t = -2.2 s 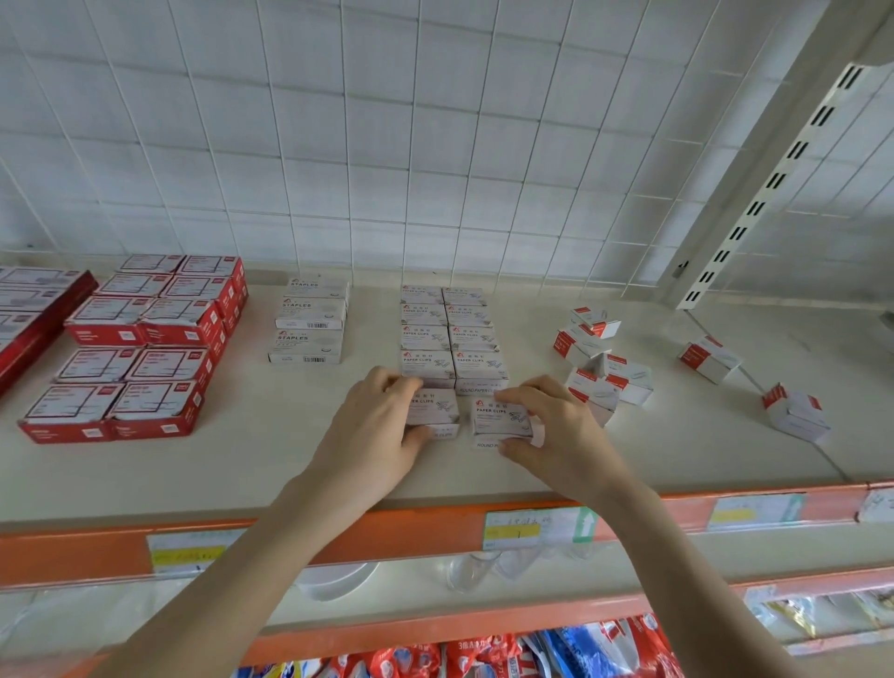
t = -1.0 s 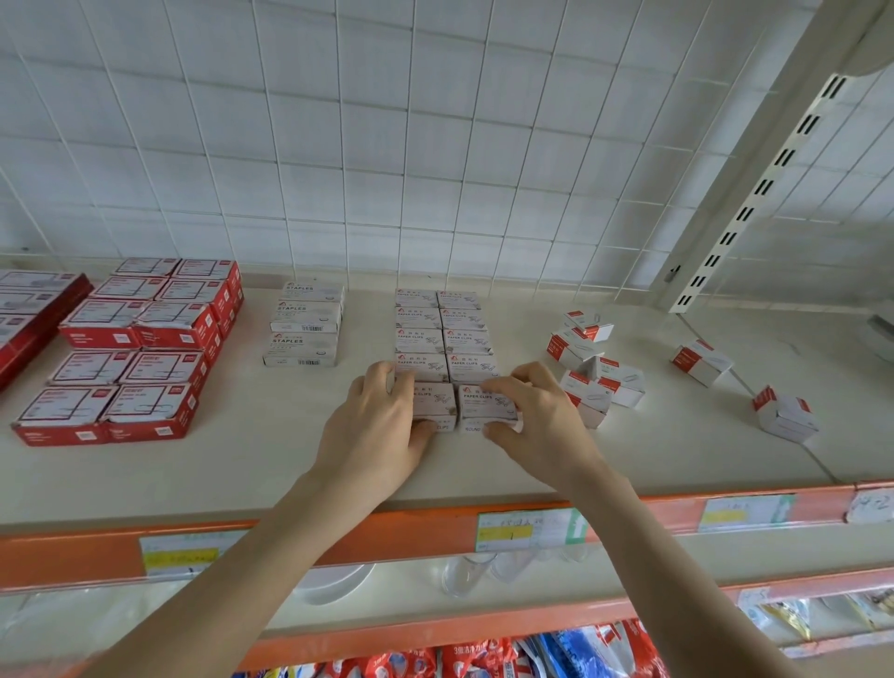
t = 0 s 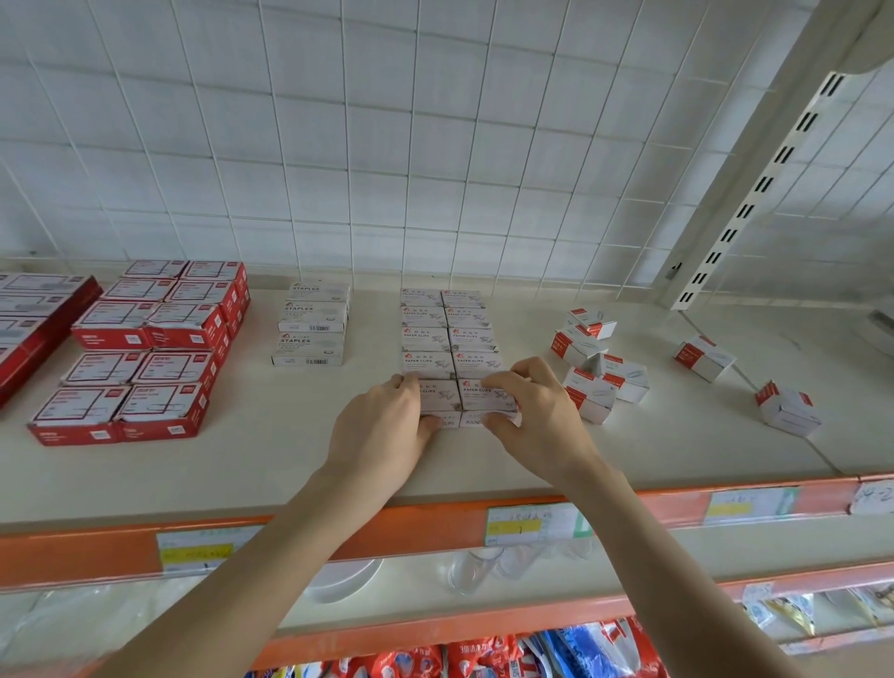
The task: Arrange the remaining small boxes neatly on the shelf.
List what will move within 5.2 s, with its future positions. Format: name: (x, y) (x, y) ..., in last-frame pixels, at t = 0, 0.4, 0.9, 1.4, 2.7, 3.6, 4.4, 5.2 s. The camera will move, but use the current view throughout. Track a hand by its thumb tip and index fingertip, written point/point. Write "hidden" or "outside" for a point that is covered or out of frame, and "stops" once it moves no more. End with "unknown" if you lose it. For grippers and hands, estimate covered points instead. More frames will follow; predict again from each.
stack of white paper clip boxes: (486, 400) (486, 400) (467, 402) stops
small red and white box: (590, 394) (590, 394) (590, 394) (590, 394) (680, 436) (677, 421) (701, 361) (663, 389)
small red and white box: (576, 345) (576, 345) (576, 345) hidden (674, 397) (623, 391) stops
small red and white box: (592, 323) (592, 323) (592, 323) (592, 323) (704, 386) (669, 379) hidden hidden
small red and white box: (707, 358) (707, 358) (707, 358) (707, 358) (725, 367) (738, 365) stops
left hand: (434, 399)/(413, 372) (431, 444)/(413, 400) (595, 434)/(569, 393) (647, 359)/(603, 309) (724, 413)/(714, 347) (713, 438)/(637, 360) (731, 354)/(671, 338) (706, 387)/(660, 338)
right hand: (486, 408)/(484, 369) (490, 412)/(493, 370) (641, 396)/(637, 378) (728, 383)/(732, 339) (732, 364)/(708, 336) (696, 388)/(673, 358) (689, 383)/(686, 342) (673, 378)/(659, 362)

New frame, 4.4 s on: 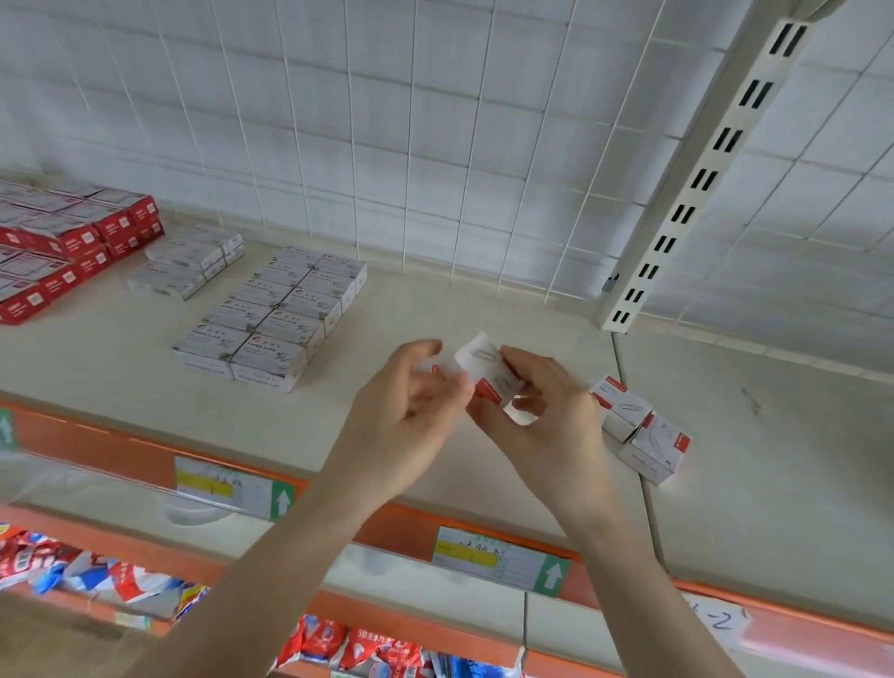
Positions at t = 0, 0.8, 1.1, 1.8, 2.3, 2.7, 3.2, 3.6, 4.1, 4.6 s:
small red and white box: (485, 369) (437, 391) (355, 414) (356, 413) (416, 318) (413, 294) (416, 283) (415, 278) stops
small red and white box: (419, 389) (419, 389) (419, 389) (405, 370) (461, 324) (462, 320) (457, 306) (454, 299) stops
left hand: (480, 361)/(453, 334) (460, 397)/(447, 332) (368, 411)/(371, 352) (360, 410)/(381, 378) (413, 317)/(425, 309) (437, 345)/(439, 302) (442, 345)/(440, 288) (442, 336)/(438, 283) stops
right hand: (467, 392)/(489, 347) (452, 383)/(448, 362) (448, 376)/(441, 348) (403, 375)/(425, 364) (474, 335)/(469, 313) (473, 327)/(463, 301) (472, 315)/(463, 285) (472, 309)/(461, 281) stops

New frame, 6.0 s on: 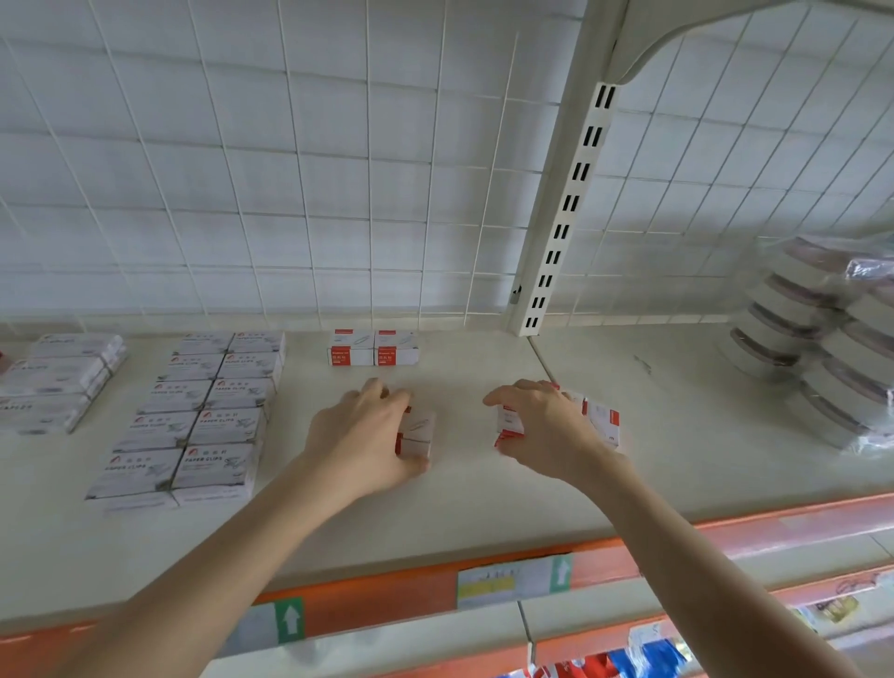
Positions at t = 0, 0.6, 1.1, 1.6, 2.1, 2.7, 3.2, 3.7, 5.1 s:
small red and white box: (415, 436) (416, 436) (417, 436) (413, 424) (412, 422) (373, 378) (360, 376) (355, 367) (354, 365)
small red and white box: (511, 426) (443, 384) (437, 383) (483, 400) (464, 429) (424, 392) (414, 381) (399, 371) (394, 368)
left hand: (437, 443)/(414, 386) (445, 398)/(439, 365) (414, 380)/(430, 369) (430, 421)/(419, 358) (426, 422)/(418, 380) (371, 381)/(369, 343) (402, 419)/(380, 365) (392, 415)/(374, 358) (391, 408)/(371, 355)
right hand: (495, 426)/(479, 386) (459, 353)/(443, 372) (459, 395)/(450, 355) (466, 425)/(473, 370) (457, 438)/(449, 392) (418, 405)/(412, 368) (416, 390)/(404, 352) (404, 378)/(400, 351) (400, 371)/(400, 347)

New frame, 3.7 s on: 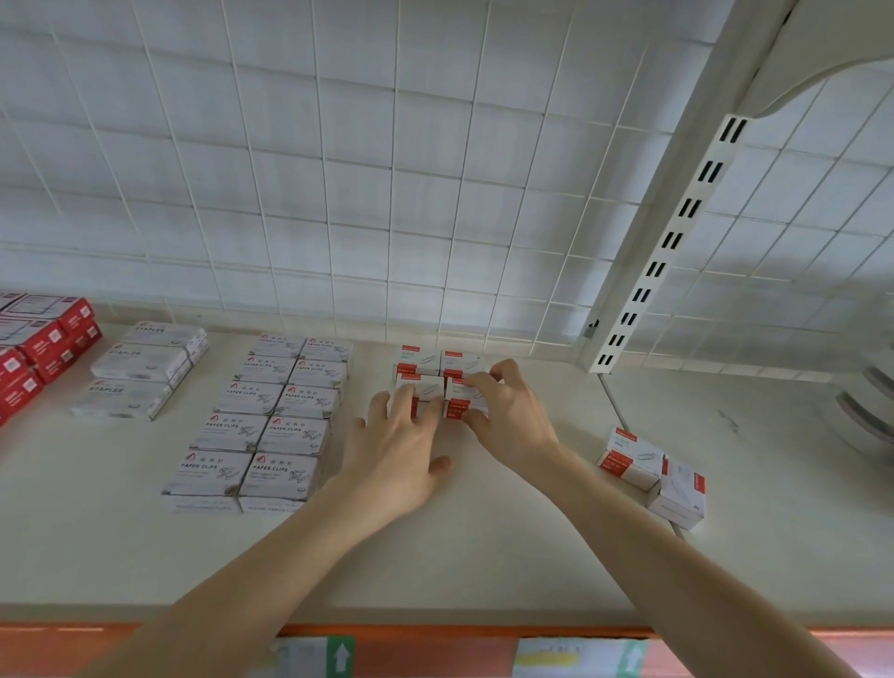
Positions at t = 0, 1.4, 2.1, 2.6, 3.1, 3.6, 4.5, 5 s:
small red and white box: (631, 459) (631, 459) (631, 458) (630, 458) (597, 457) (587, 482) (476, 466) (462, 463)
small red and white box: (677, 493) (677, 493) (677, 493) (686, 494) (704, 493) (654, 484) (566, 469) (514, 469)
left hand: (453, 445)/(441, 382) (454, 438)/(437, 379) (525, 450)/(518, 402) (631, 475)/(618, 421) (590, 454)/(587, 420) (604, 512)/(595, 458) (477, 473)/(469, 423) (461, 461)/(463, 417)
right hand: (468, 406)/(466, 376) (465, 398)/(466, 372) (585, 428)/(593, 393) (651, 512)/(671, 441) (695, 504)/(699, 448) (604, 509)/(593, 442) (553, 478)/(538, 429) (508, 465)/(500, 420)

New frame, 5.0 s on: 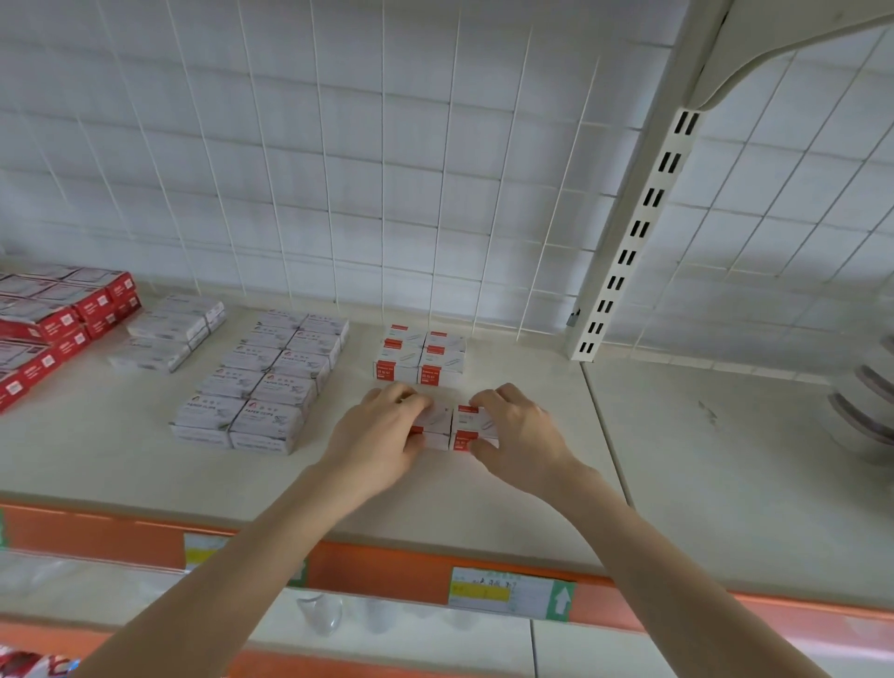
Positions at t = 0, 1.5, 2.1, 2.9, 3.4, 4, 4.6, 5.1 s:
small red and white box: (432, 426) (390, 384) (387, 375) (388, 376) (398, 383) (398, 382) (400, 388) hidden
small red and white box: (472, 429) (427, 403) (430, 406) (439, 397) (432, 390) (435, 388) (439, 394) (442, 394)
left hand: (428, 422)/(435, 384) (398, 486)/(387, 423) (419, 432)/(411, 374) (422, 428)/(420, 370) (413, 402)/(386, 350) (413, 397)/(384, 342) (380, 354)/(395, 323) (408, 362)/(405, 337)
right hand: (471, 429)/(470, 390) (436, 412)/(441, 382) (438, 417)/(439, 380) (449, 407)/(444, 369) (442, 399)/(445, 367) (437, 402)/(442, 363) (459, 378)/(446, 341) (471, 355)/(468, 327)

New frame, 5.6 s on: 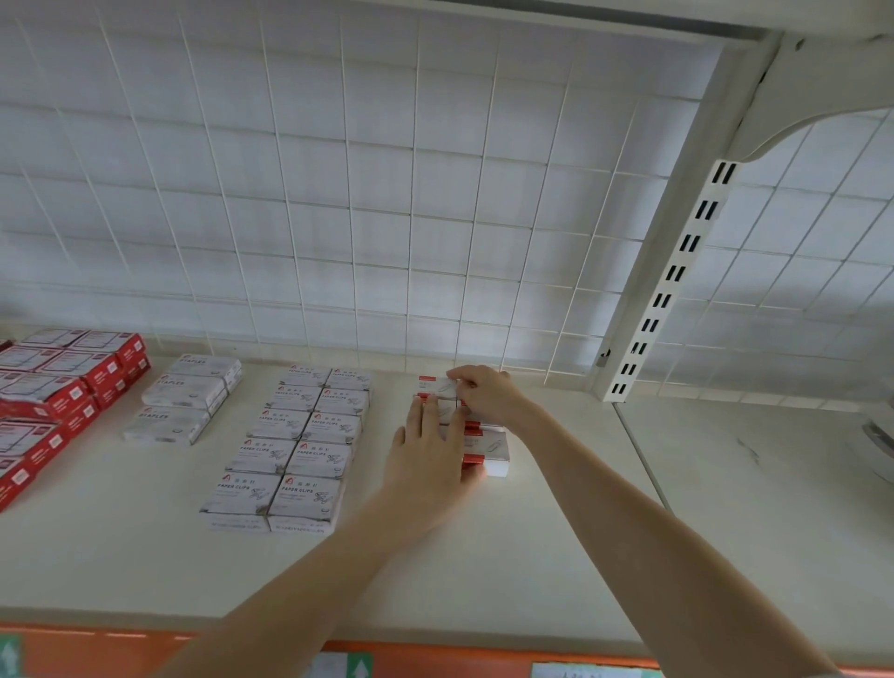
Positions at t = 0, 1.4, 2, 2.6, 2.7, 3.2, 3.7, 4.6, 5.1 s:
left hand: (479, 449)/(458, 390) (463, 458)/(431, 394) (457, 456)/(435, 397) (438, 448)/(421, 402) (438, 449)/(425, 403) (462, 465)/(440, 418) (389, 488)/(382, 437) (204, 528)/(239, 464) (151, 539)/(181, 511)
right hand: (463, 381)/(445, 375) (488, 470)/(496, 396) (482, 456)/(487, 416) (484, 458)/(487, 421) (484, 460)/(485, 421) (484, 476)/(476, 423) (399, 487)/(393, 427) (292, 482)/(316, 437) (262, 470)/(282, 429)

